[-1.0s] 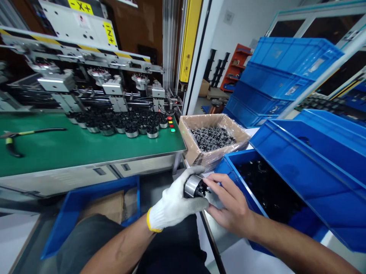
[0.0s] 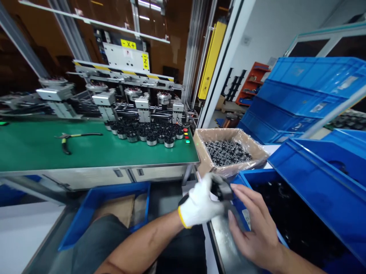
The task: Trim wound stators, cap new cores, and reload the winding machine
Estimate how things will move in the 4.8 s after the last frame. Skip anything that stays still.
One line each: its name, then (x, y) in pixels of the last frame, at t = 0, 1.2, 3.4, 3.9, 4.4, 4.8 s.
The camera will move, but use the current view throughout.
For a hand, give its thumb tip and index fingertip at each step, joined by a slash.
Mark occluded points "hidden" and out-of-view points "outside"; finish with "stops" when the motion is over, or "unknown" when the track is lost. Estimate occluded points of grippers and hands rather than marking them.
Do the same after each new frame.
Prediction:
steel stator core: (223, 190) (215, 204) hidden hidden hidden hidden
left hand: (226, 205)/(219, 185) (214, 215)/(213, 181) (250, 156)/(249, 152) (252, 143)/(250, 142) unknown
right hand: (233, 210)/(233, 190) (222, 211)/(222, 191) (281, 212)/(269, 206) (266, 205)/(266, 203) (265, 191)/(265, 184) (229, 196)/(236, 177)

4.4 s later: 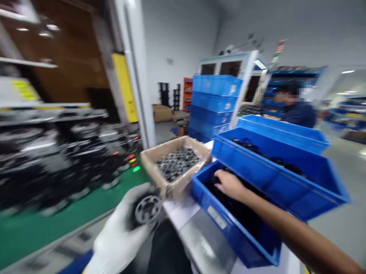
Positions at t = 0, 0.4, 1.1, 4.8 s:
black plastic end cap: hidden (174, 214) (169, 229) hidden
right hand: (216, 184)/(215, 177) (174, 218)/(171, 198) (170, 242)/(168, 215) unknown

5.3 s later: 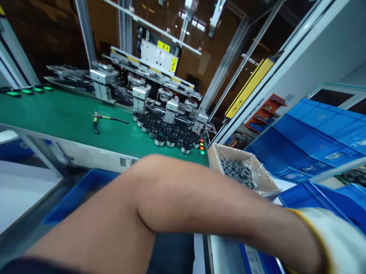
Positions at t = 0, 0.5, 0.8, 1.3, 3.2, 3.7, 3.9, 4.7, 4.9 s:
steel stator core: hidden (226, 204) (230, 220) (226, 217) (234, 209) (251, 271) (249, 266) (240, 239) (239, 239)
black plastic end cap: hidden (335, 210) (238, 230) (235, 226) (229, 208) (233, 214) (234, 217) (243, 229) (243, 228)

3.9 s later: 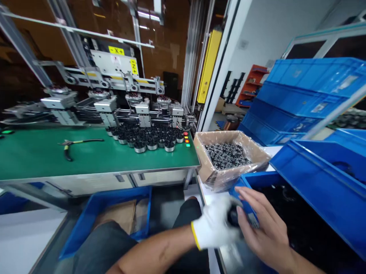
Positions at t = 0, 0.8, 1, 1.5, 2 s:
steel stator core: (241, 242) (220, 222) (219, 221) (224, 211) (223, 212)
black plastic end cap: (217, 201) (223, 211) (222, 210) (225, 202) (224, 202)
right hand: (242, 209)/(237, 193) (227, 225)/(226, 204) (226, 225)/(226, 201) (233, 217)/(229, 203) (232, 217)/(228, 198)

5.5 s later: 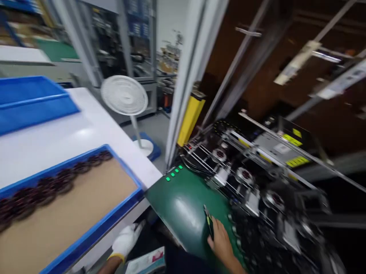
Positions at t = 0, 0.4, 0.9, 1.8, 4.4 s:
black and yellow-green cutting pliers: (209, 221) (226, 222) (244, 150) (228, 146) (305, 198)
right hand: (211, 238)/(210, 221) (224, 223)/(216, 224) (246, 157)/(242, 160) (231, 150)/(229, 154) (303, 201)/(299, 204)

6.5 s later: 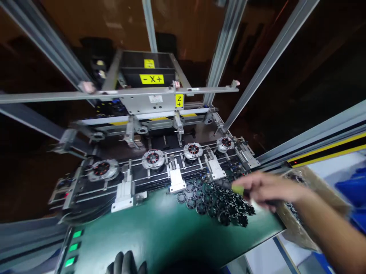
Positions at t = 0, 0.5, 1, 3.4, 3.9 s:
black and yellow-green cutting pliers: (241, 189) (184, 238) (179, 237) stops
right hand: (248, 199)/(231, 194) (188, 245)/(187, 230) (186, 240)/(181, 228) (178, 241)/(178, 226) (181, 238)/(176, 224)

